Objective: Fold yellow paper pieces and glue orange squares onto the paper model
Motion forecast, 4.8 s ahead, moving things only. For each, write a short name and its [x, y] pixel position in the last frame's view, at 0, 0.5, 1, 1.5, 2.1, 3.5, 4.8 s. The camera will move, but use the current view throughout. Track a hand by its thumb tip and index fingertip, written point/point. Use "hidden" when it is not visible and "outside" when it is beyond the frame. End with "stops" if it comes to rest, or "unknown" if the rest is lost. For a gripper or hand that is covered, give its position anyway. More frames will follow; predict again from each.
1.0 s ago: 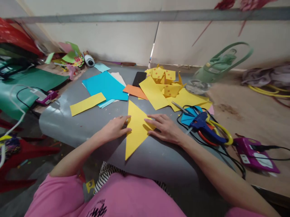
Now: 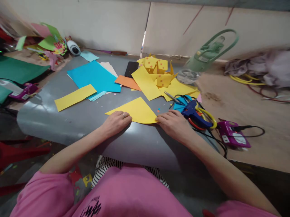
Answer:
yellow triangular paper: [137, 112] [134, 108] [135, 106] [136, 106] [137, 105] [134, 106] [133, 106]
left hand: [128, 118]/[128, 120] [129, 116]/[128, 120] [130, 114]/[130, 118] [94, 104]/[94, 108] [132, 116]/[130, 117] [113, 113]/[109, 115] [111, 115]/[108, 117]
right hand: [158, 120]/[157, 121] [144, 119]/[148, 118] [144, 115]/[146, 118] [146, 114]/[147, 120] [143, 116]/[145, 118] [148, 115]/[153, 119] [143, 115]/[147, 119]

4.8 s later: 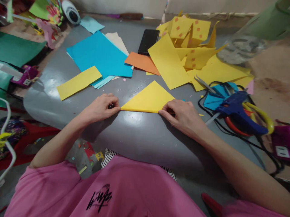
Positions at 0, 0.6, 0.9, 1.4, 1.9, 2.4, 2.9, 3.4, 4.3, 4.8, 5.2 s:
left hand: [120, 107]/[116, 110] [119, 105]/[126, 100] [119, 105]/[142, 108] [122, 108]/[142, 110] [134, 115]/[140, 112] [158, 133]/[153, 110] [157, 132]/[152, 111] [157, 133]/[155, 112] [156, 132]/[154, 114] [154, 132]/[152, 113] [153, 131]/[152, 112]
right hand: [160, 109]/[165, 114] [160, 110]/[167, 114] [160, 110]/[167, 113] [161, 110]/[166, 113] [160, 110]/[166, 113] [159, 110]/[166, 113] [168, 110]/[174, 114] [175, 111]/[187, 117] [157, 138]/[156, 117] [184, 115]/[183, 117] [179, 113]/[184, 118]

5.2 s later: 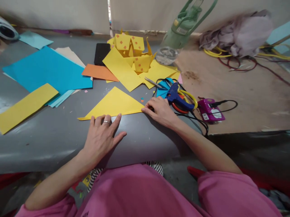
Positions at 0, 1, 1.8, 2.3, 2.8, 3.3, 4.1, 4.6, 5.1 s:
yellow triangular paper: [115, 104] [115, 103] [111, 102] [116, 102] [115, 103] [116, 100] stops
left hand: [124, 131]/[120, 114] [124, 129]/[120, 113] [125, 128]/[121, 113] [125, 128]/[117, 111] [96, 129]/[86, 115] [102, 111]/[105, 114] [108, 107]/[105, 110] [105, 107]/[101, 110] [92, 108]/[88, 110]
right hand: [142, 108]/[146, 111] [139, 116]/[129, 111] [128, 120]/[111, 116] [123, 126]/[122, 108] [119, 127]/[122, 108] [127, 110]/[128, 110] [127, 105]/[130, 106] [135, 106]/[142, 108] [135, 106]/[142, 107]

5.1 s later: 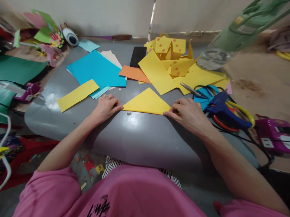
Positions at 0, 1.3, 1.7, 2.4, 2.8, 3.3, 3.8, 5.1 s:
left hand: [121, 106]/[117, 107] [153, 129]/[151, 112] [152, 127]/[152, 113] [147, 125]/[135, 108] [145, 127]/[135, 109] [145, 127]/[137, 106] [160, 137]/[152, 112] [136, 110]/[137, 108]
right hand: [164, 112]/[171, 115] [167, 112]/[175, 116] [156, 123]/[154, 113] [155, 125]/[158, 112] [155, 126]/[158, 112] [154, 125]/[158, 112] [174, 128]/[178, 114] [160, 111]/[161, 114]

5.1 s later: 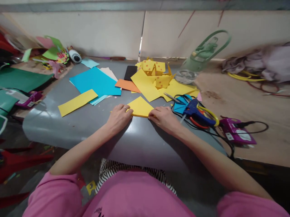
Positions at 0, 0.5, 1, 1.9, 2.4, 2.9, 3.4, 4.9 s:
yellow triangular paper: [140, 108] [144, 90] [154, 98] [155, 106] [153, 103] [155, 104] [159, 113] [159, 123]
left hand: [129, 114]/[130, 113] [145, 95]/[146, 101] [149, 94]/[150, 94] [151, 101]/[153, 98] [150, 107]/[150, 103] [152, 112]/[158, 111] [159, 112]/[152, 120] [154, 114]/[151, 121]
right hand: [149, 115]/[150, 117] [148, 108]/[147, 110] [161, 104]/[146, 102] [154, 111]/[148, 110] [154, 109]/[148, 109] [152, 108]/[155, 110] [158, 100]/[161, 101] [152, 108]/[155, 104]

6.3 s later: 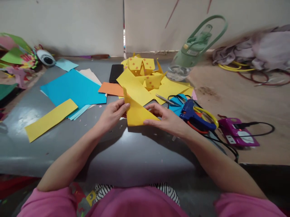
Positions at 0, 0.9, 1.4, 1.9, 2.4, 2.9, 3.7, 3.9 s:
yellow triangular paper: [137, 114] [135, 98] [140, 106] [139, 104] [138, 104] [138, 103] [130, 103] [130, 104]
left hand: [134, 102]/[134, 107] [119, 90]/[122, 90] [128, 99]/[132, 97] [127, 96]/[129, 97] [124, 98]/[127, 98] [123, 99]/[126, 97] [143, 114]/[142, 113] [144, 114]/[142, 114]
right hand: [142, 121]/[143, 114] [149, 110]/[151, 95] [137, 120]/[136, 114] [141, 116]/[144, 120] [156, 106]/[155, 110] [166, 98]/[160, 107] [160, 101]/[156, 110] [156, 107]/[156, 108]

